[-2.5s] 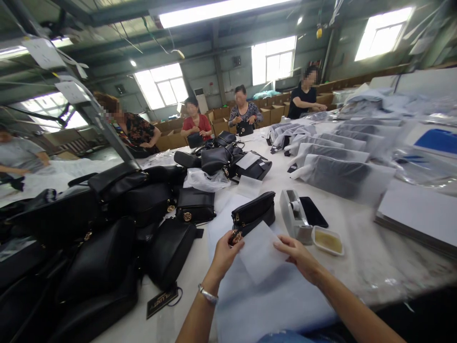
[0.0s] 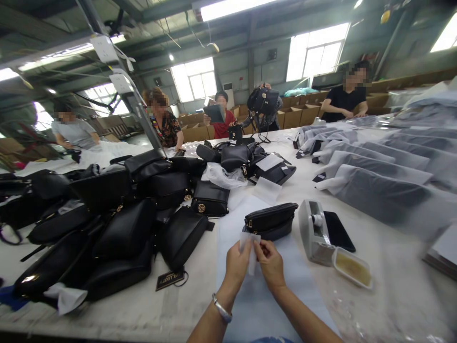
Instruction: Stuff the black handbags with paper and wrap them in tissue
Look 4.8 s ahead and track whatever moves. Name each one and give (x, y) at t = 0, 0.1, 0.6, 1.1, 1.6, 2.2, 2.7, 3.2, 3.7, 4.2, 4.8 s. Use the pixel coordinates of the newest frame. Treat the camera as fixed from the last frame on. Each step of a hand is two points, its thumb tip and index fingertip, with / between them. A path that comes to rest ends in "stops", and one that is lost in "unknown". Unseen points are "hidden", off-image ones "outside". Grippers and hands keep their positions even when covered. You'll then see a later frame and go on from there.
small white tissue sheet: (249, 250) (249, 249) (251, 240) (248, 237) (247, 247) (247, 249) (248, 247) (247, 247) (247, 249) stops
left hand: (249, 240)/(251, 250) (250, 241)/(250, 249) (248, 246)/(250, 236) (247, 252)/(245, 231) (251, 246)/(251, 249) (251, 247)/(251, 249) (251, 246)/(251, 247) (251, 246)/(251, 248) (250, 246)/(251, 249) stops
right hand: (255, 243)/(255, 244) (254, 242)/(255, 245) (249, 237)/(251, 247) (249, 238)/(248, 248) (252, 236)/(253, 253) (327, 233)/(324, 235) (328, 255)/(325, 256) (273, 253)/(271, 257) (253, 239)/(259, 251) (250, 242)/(251, 250) (255, 246)/(252, 245)

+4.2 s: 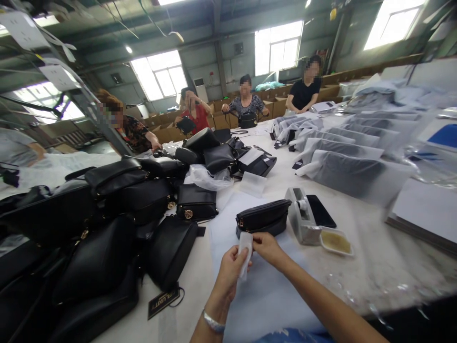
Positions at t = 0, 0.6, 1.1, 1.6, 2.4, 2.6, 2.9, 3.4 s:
left hand: (247, 247)/(250, 248) (249, 247)/(250, 249) (253, 250)/(252, 255) (251, 252)/(252, 254) (246, 264)/(247, 266) stops
right hand: (245, 241)/(247, 248) (250, 244)/(247, 243) (248, 272)/(249, 267) (249, 273)/(252, 279) (311, 217)/(308, 222) (313, 218)/(311, 219) (319, 233)/(315, 232) (291, 252)/(289, 253)

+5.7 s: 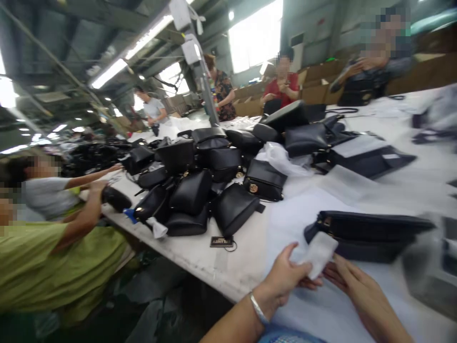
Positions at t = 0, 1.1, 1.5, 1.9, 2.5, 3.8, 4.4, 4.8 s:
black zippered handbag: (368, 236) (367, 233) (361, 230) (339, 249) (335, 262) (354, 272) stops
small white tissue sheet: (318, 255) (345, 236) (328, 225) (306, 275) (281, 291) outside stops
black hang tag with string: (221, 242) (221, 242) (221, 242) (221, 242) (221, 242) hidden (275, 288) (279, 281)
left hand: (316, 265)/(297, 245) (320, 247)/(318, 220) (304, 237)/(305, 220) (293, 260)/(300, 254) (293, 249)/(297, 236) (229, 253)/(231, 254) (261, 282)/(264, 281) (296, 291)/(289, 277)
right hand: (337, 255)/(321, 252) (403, 243)/(373, 217) (397, 238)/(376, 221) (369, 252)/(350, 232) (369, 262)/(351, 240) (293, 300)/(278, 290) (281, 292)/(275, 278) (302, 300)/(295, 287)

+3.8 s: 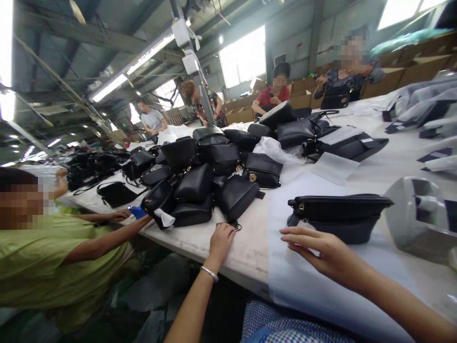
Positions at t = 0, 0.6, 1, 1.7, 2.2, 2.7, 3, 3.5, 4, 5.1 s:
black hang tag with string: hidden (281, 258) (283, 249) (293, 247) (317, 251) (347, 257) (347, 258) hidden hidden hidden
left hand: (235, 232)/(237, 232) (267, 235)/(270, 236) (298, 234)/(291, 228) (289, 207)/(286, 202) (296, 204)/(295, 199) (299, 208)/(296, 202) (298, 209)/(295, 203) (299, 211)/(296, 202) (302, 208)/(298, 202) (287, 210)/(283, 202)
right hand: (296, 246)/(283, 241) (286, 242)/(280, 235) (304, 242)/(297, 235) (311, 221)/(306, 220) (304, 212)/(300, 214) (307, 216)/(300, 217) (305, 214)/(297, 215) (304, 214)/(302, 213) (306, 210)/(305, 210) (312, 218)/(311, 213)

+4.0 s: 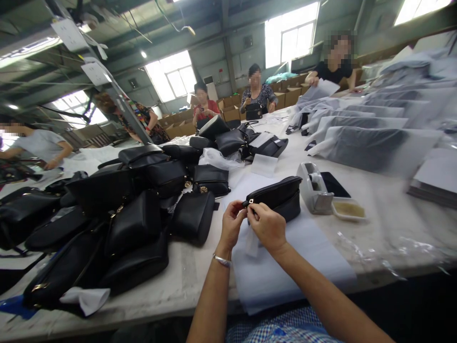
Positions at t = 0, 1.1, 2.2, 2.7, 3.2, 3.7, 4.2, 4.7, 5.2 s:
left hand: (247, 209)/(243, 204) (236, 215)/(232, 208) (229, 223)/(224, 217) (229, 218)/(232, 219) (230, 217)/(232, 216) (232, 218)/(233, 216) (233, 217)/(233, 213) (231, 220)/(228, 210) (228, 220)/(228, 213)
right hand: (251, 209)/(250, 209) (256, 216)/(254, 211) (235, 219)/(229, 219) (237, 219)/(229, 218) (237, 218)/(229, 217) (238, 218)/(231, 217) stops

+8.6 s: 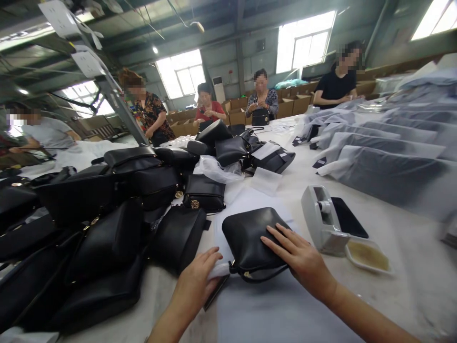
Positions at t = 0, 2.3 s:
small white tissue sheet: (219, 271) (216, 283)
left hand: (214, 278)/(224, 259) (260, 280)/(259, 258)
right hand: (292, 251)/(265, 240) (251, 193)/(251, 195)

